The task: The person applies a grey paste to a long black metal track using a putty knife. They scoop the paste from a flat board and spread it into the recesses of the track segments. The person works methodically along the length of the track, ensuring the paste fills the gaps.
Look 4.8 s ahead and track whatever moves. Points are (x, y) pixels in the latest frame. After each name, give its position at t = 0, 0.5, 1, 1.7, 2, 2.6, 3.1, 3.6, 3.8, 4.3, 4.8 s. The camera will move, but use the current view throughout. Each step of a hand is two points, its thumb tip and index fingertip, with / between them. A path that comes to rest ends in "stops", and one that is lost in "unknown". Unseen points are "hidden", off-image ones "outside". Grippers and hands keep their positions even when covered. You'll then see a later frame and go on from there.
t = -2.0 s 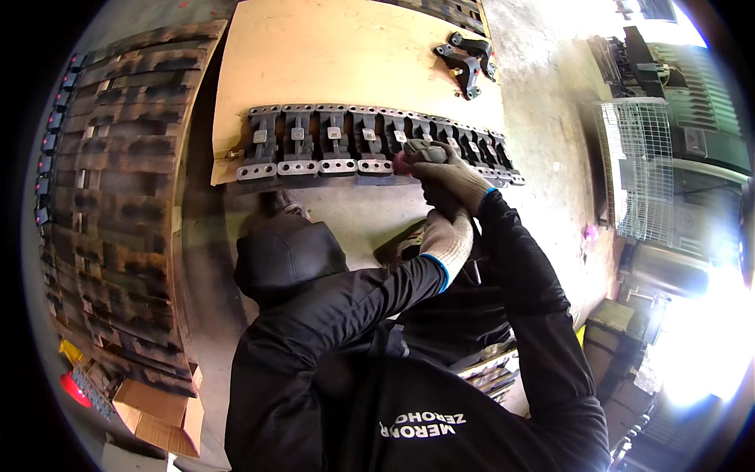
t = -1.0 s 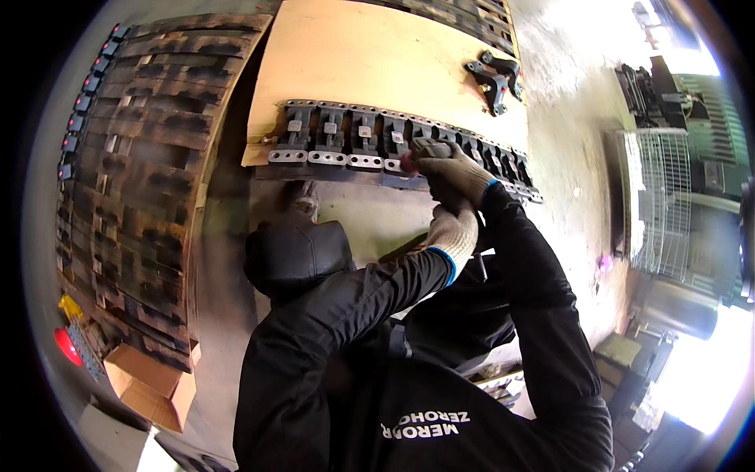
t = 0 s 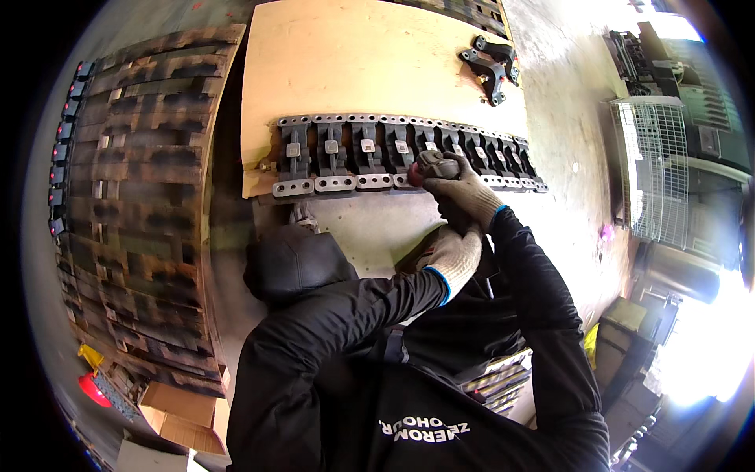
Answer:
angle grinder with red wheel: (453, 205) (449, 204) (452, 210) (471, 214) (471, 215) (461, 212) (442, 206) (450, 204) (446, 208) (435, 207) (429, 202)
left hand: (463, 250)/(448, 246) (470, 224)/(451, 230) (474, 231)/(452, 237) (489, 233)/(466, 239) (482, 234)/(469, 244) (486, 228)/(463, 235) (468, 225)/(445, 232) (477, 221)/(456, 235) (473, 227)/(453, 242) (466, 221)/(441, 235) (454, 215)/(432, 231)
right hand: (427, 183)/(447, 158) (417, 182)/(442, 156) (419, 190)/(448, 163) (442, 185)/(466, 170) (446, 187)/(465, 172) (434, 188)/(458, 168) (406, 183)/(426, 160) (419, 179)/(441, 156) (418, 184)/(438, 154) (402, 189)/(420, 158) (390, 182)/(411, 151)

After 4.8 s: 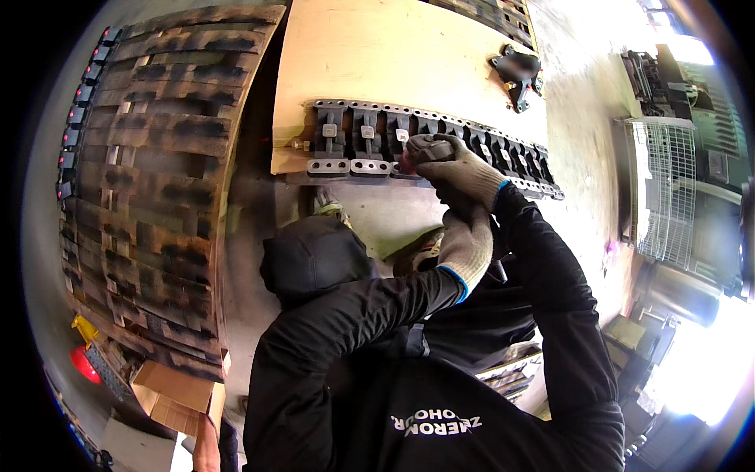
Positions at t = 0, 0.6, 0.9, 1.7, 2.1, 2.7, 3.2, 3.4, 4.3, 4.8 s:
angle grinder with red wheel: (454, 192) (445, 197) (449, 200) (467, 200) (463, 195) (462, 198) (446, 196) (439, 193) (433, 190) (425, 194)
left hand: (479, 206)/(454, 223) (477, 213)/(454, 225) (482, 214)/(457, 226) (493, 218)/(464, 229) (489, 210)/(461, 221) (491, 217)/(461, 225) (480, 216)/(453, 225) (472, 210)/(447, 222) (460, 201)/(433, 211) (460, 208)/(432, 221)
right hand: (419, 170)/(437, 144) (415, 178)/(430, 151) (419, 181)/(433, 149) (439, 178)/(455, 156) (438, 171)/(453, 151) (436, 174)/(449, 152) (413, 177)/(422, 150) (402, 177)/(410, 147) (395, 173)/(403, 142) (391, 174)/(405, 143)

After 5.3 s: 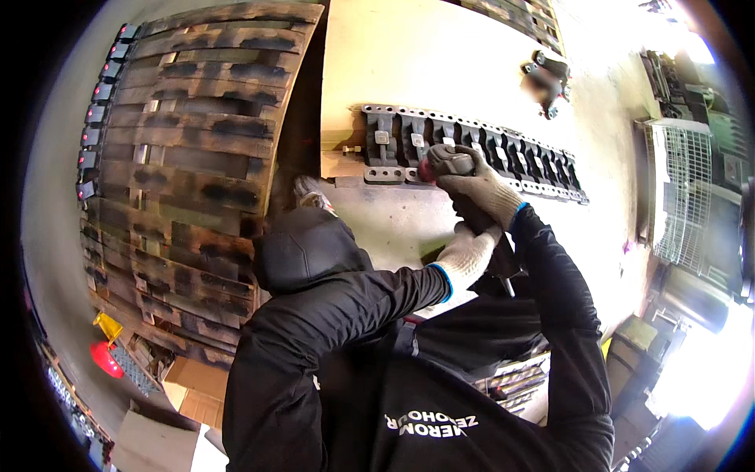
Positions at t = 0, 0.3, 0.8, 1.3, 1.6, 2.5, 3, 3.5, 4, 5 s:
angle grinder with red wheel: (472, 208) (470, 206) (465, 202) (463, 206) (466, 210) (477, 205) (486, 211) (470, 209) (440, 199) (441, 195)
left hand: (496, 227)/(473, 229) (494, 223)/(473, 227) (489, 218)/(467, 222) (490, 225)/(462, 229) (490, 230)/(466, 235) (502, 223)/(475, 227) (505, 232)/(476, 233) (494, 228)/(465, 233) (469, 212)/(448, 220) (465, 208)/(444, 218)
right hand: (441, 184)/(457, 153) (436, 183)/(452, 150) (434, 180)/(450, 150) (433, 185)/(447, 153) (437, 189)/(450, 156) (453, 180)/(471, 153) (464, 183)/(480, 160) (437, 184)/(455, 153) (400, 181)/(413, 149) (397, 176)/(411, 144)

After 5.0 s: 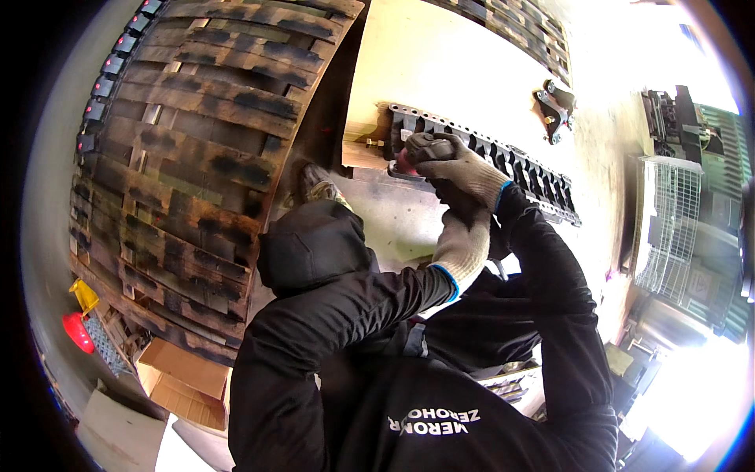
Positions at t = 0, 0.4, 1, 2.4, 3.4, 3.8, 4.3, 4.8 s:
angle grinder with red wheel: (458, 196) (467, 203) (476, 208) (469, 208) (546, 347) (455, 358) (451, 357) (464, 334)
left hand: (481, 208)/(456, 219) (493, 217)/(464, 226) (500, 227)/(468, 232) (499, 226)/(468, 232) (506, 143)/(518, 135) (557, 179)/(566, 171) (559, 199)/(563, 194) (563, 211)/(562, 203)
right hand: (421, 171)/(433, 146) (435, 175)/(447, 151) (444, 179)/(458, 160) (446, 182)/(458, 158) (566, 344)/(588, 351) (481, 358)/(498, 364) (476, 346)/(494, 351) (482, 324)/(502, 328)

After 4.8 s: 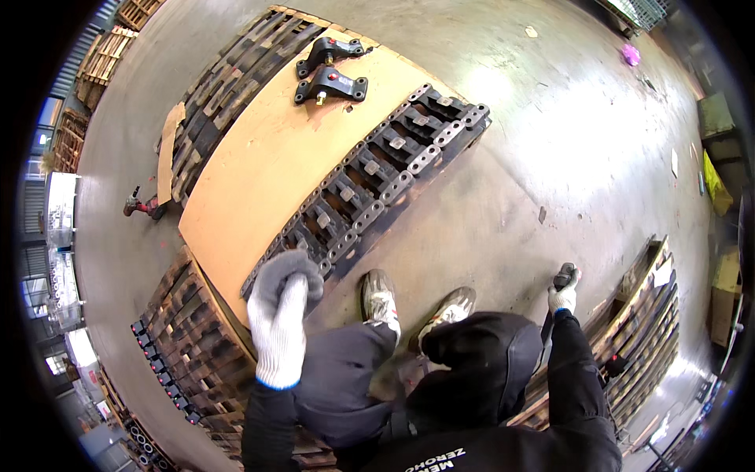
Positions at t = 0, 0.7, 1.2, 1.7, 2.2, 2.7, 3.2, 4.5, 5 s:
yellow board with grey paste: (663, 271) (663, 271) (663, 271) (663, 271) (663, 271) (663, 271) (663, 271) (686, 123) hidden
left hand: (298, 279)/(302, 259) (412, 292)/(425, 263) (479, 292)/(494, 272) (293, 403)/(299, 395) (494, 177)/(486, 173) (557, 66)/(550, 73) (678, 157)/(665, 154) (724, 140)/(708, 140) unknown
right hand: (553, 288)/(580, 269) (562, 285)/(585, 271) (539, 323)/(546, 302) (592, 378)/(590, 371) (662, 315)/(654, 315) (672, 301)/(664, 312) (636, 289)/(624, 303) (708, 146)/(710, 156) unknown

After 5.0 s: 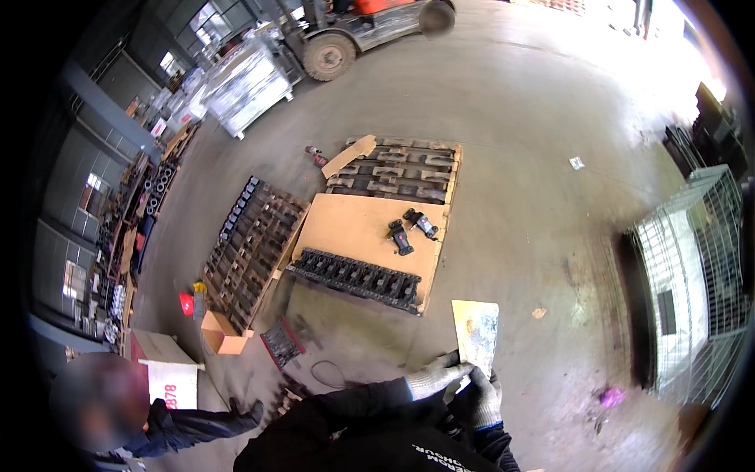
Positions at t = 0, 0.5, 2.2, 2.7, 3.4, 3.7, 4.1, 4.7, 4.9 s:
yellow board with grey paste: (475, 335) (480, 288) (387, 299) (383, 321) (370, 314) stops
thin metal putty blade: (465, 382) hidden hidden hidden (355, 273) (358, 281) (363, 291) (366, 290) (369, 292)
left hand: (468, 367)/(472, 361) (476, 307)/(475, 299) (396, 284)/(396, 288) (391, 309)/(388, 311) (382, 310)/(376, 314) (379, 316)/(373, 318) stops
right hand: (476, 369)/(474, 361) (480, 312)/(468, 320) (527, 295)/(530, 297) (412, 257)/(406, 254) (362, 271)/(353, 270) (363, 277)/(357, 276) (367, 284)/(363, 285) stops

